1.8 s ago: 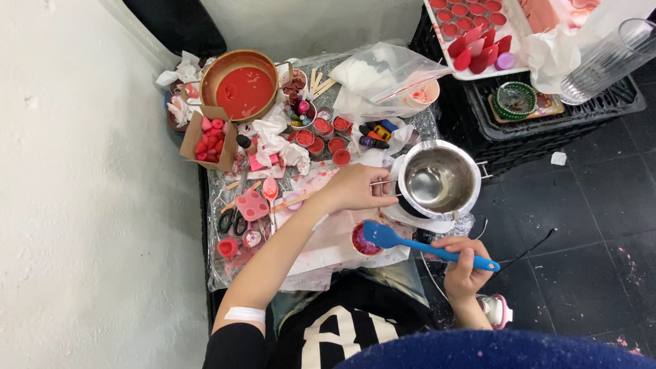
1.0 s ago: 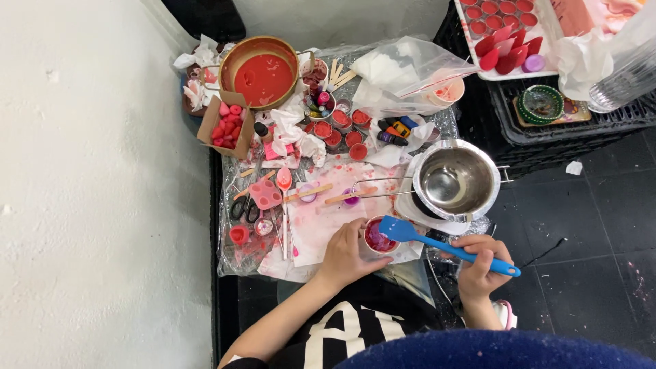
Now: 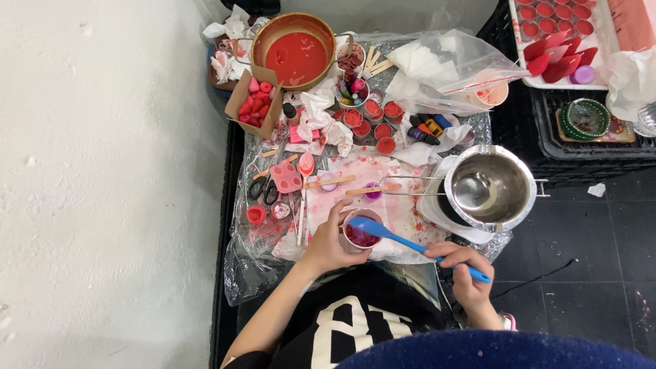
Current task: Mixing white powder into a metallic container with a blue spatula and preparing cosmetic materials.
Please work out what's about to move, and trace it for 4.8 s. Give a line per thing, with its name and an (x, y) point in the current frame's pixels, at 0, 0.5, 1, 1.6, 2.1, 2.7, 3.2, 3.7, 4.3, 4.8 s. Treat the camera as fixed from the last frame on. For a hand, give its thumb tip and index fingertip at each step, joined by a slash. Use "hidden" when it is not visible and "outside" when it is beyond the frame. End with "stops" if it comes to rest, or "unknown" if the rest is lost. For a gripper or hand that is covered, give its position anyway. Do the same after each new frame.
blue silicone spatula: (415, 246) (423, 251) (429, 247) (423, 194) (426, 171) (443, 157) (451, 158) (437, 175) (471, 156) (545, 163)
paper cup with red and purple wax: (362, 230) (358, 223) (356, 219) (341, 179) (334, 166) (343, 175) (348, 180) (350, 187) (342, 185) (334, 223)
left hand: (369, 252)/(349, 199) (363, 251)/(346, 199) (361, 243)/(346, 196) (350, 203)/(331, 158) (343, 188)/(322, 145) (351, 197)/(325, 150) (355, 207)/(334, 154) (350, 215)/(342, 158) (343, 212)/(332, 156) (339, 246)/(319, 200)
right hand: (460, 265)/(444, 264) (475, 260)/(461, 270) (480, 250)/(465, 263) (482, 180)/(465, 204) (483, 154)/(468, 176) (526, 145)/(489, 152) (529, 136)/(496, 147) (501, 170)/(486, 181) (550, 146)/(520, 160) (640, 157)/(591, 170)

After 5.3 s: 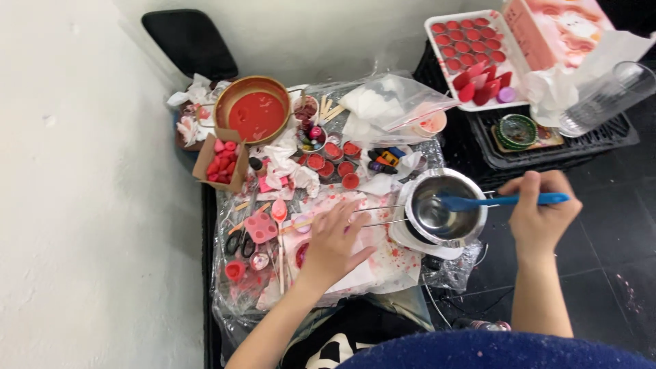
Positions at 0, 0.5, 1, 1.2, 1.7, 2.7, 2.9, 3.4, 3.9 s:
blue silicone spatula: (500, 201) (526, 214) (486, 214) (485, 220) (488, 241) (502, 236) (513, 236) (481, 240) (496, 234)
left hand: (373, 248)/(363, 209) (398, 248)/(380, 229) (395, 247)/(372, 245) (396, 247)/(375, 245) (397, 240)/(376, 238) (402, 243)/(382, 239) (403, 246)/(382, 243) stops
right hand: (532, 170)/(520, 192) (543, 210)/(552, 210) (489, 231)/(491, 218) (493, 238)/(497, 231) (505, 244)/(512, 241) (557, 244)/(547, 245) (533, 246)/(548, 241) (500, 241)/(507, 241) (549, 236)/(536, 239)

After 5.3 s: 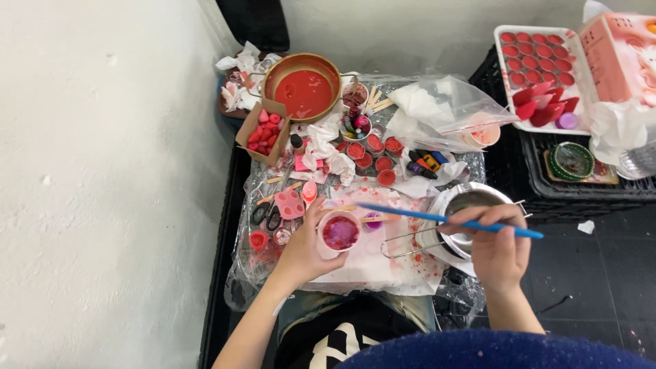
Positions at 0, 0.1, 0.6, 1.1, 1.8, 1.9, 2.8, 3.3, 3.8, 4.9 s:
blue silicone spatula: (446, 219) (430, 222) (449, 230) (444, 208) (440, 220) (444, 216) (469, 228) (458, 215) (443, 224) (476, 219)
paper cup with red and purple wax: (338, 233) (345, 232) (345, 237) (351, 240) (352, 245) (353, 244) (352, 245) (358, 243) (362, 247) (366, 218)
left hand: (347, 256)/(320, 196) (350, 258)/(330, 194) (340, 268)/(341, 201) (342, 268)/(348, 203) (337, 263)/(358, 205) (338, 265)/(357, 205) (333, 268)/(364, 213) (339, 262)/(364, 215) (337, 238)/(372, 218) (354, 237)/(356, 195)
right hand: (508, 228)/(486, 221) (496, 230)/(470, 220) (515, 218)/(496, 220) (524, 198)/(487, 203) (516, 196)/(486, 213) (522, 197)/(490, 210) (547, 231)/(518, 236) (536, 198)/(504, 204) (500, 191)/(481, 202) (469, 239)/(473, 240)

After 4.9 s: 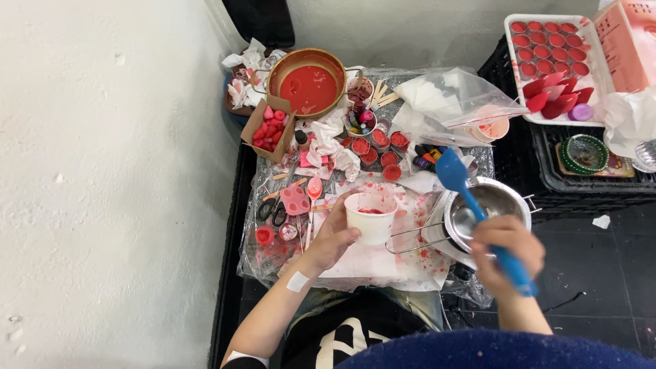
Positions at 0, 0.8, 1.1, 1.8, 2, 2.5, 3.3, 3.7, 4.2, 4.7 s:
blue silicone spatula: (482, 217) (410, 218) (430, 200) (417, 214) (411, 216) (424, 206) (420, 195) (427, 194) (509, 205) (590, 241)
paper cup with red and purple wax: (370, 215) (376, 218) (377, 228) (372, 214) (374, 214) (371, 217) (378, 226) (379, 224) (344, 219) (341, 239)
left hand: (357, 234)/(360, 191) (379, 245)/(357, 195) (381, 257)/(361, 202) (378, 241)/(349, 189) (380, 241)/(350, 190) (380, 243)/(353, 196) (379, 252)/(361, 204) (376, 247)/(362, 206) (352, 240)/(325, 202) (346, 258)/(325, 221)
right hand: (474, 237)/(478, 239) (395, 253)/(383, 240) (411, 229)/(403, 212) (390, 249)/(397, 242) (388, 250)/(391, 242) (408, 242)/(401, 226) (399, 231)/(396, 219) (407, 231)/(400, 216) (505, 212)/(504, 215) (637, 267)/(619, 266)

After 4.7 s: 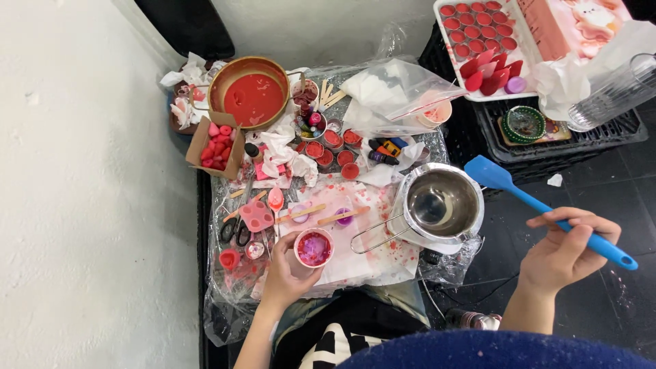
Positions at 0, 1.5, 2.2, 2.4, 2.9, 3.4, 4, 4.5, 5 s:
blue silicone spatula: (543, 209) (508, 190) (497, 184) (504, 188) (496, 187) (481, 214) (485, 222) stops
paper cup with red and purple wax: (313, 249) (291, 176) (338, 113) (342, 115) (338, 102) stops
left hand: (322, 267)/(293, 234) (304, 194)/(263, 156) (342, 130)/(328, 90) (338, 130)/(334, 94) (346, 135)/(336, 110) (299, 208)/(295, 193) (291, 217)/(288, 205) (304, 233)/(277, 190) (293, 229)/(270, 190)
right hand: (586, 227)/(571, 228) (544, 189)/(540, 187) (529, 174)/(524, 176) (547, 182)/(537, 180) (526, 176)/(521, 182) (499, 202)/(501, 205) (512, 212)/(510, 218) (517, 216)/(513, 217) (517, 217)/(513, 218)

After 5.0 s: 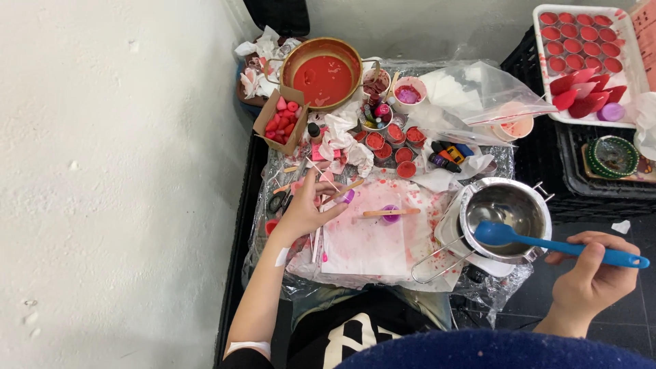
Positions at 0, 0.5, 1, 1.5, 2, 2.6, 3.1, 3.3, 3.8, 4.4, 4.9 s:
blue silicone spatula: (556, 246) (557, 245) (552, 246) (561, 244) (555, 243) (554, 240) (550, 235) (548, 236) (563, 252) (549, 230) (550, 237)
small lilac candle with wooden wick stick: (344, 194) (347, 200) (342, 197) (340, 215) (342, 206) (338, 201) (339, 200) (340, 199) stops
left hand: (345, 207)/(330, 165) (348, 215)/(333, 164) (345, 207)/(336, 168) (339, 225)/(346, 186) (324, 209)/(335, 183) (330, 221)/(326, 195) (332, 211)/(328, 190) (333, 206)/(330, 187) (377, 256)/(373, 238) (425, 260)/(437, 228) (425, 235)/(442, 209)
right hand: (593, 245)/(587, 246) (596, 245)/(591, 246) (589, 245)/(585, 246) (608, 249)/(613, 248) (599, 239)/(594, 239) (597, 238)/(596, 238) (599, 238)/(601, 236) (600, 237)/(604, 233) (621, 252)/(617, 252) (597, 229)/(614, 226) (600, 239)/outside

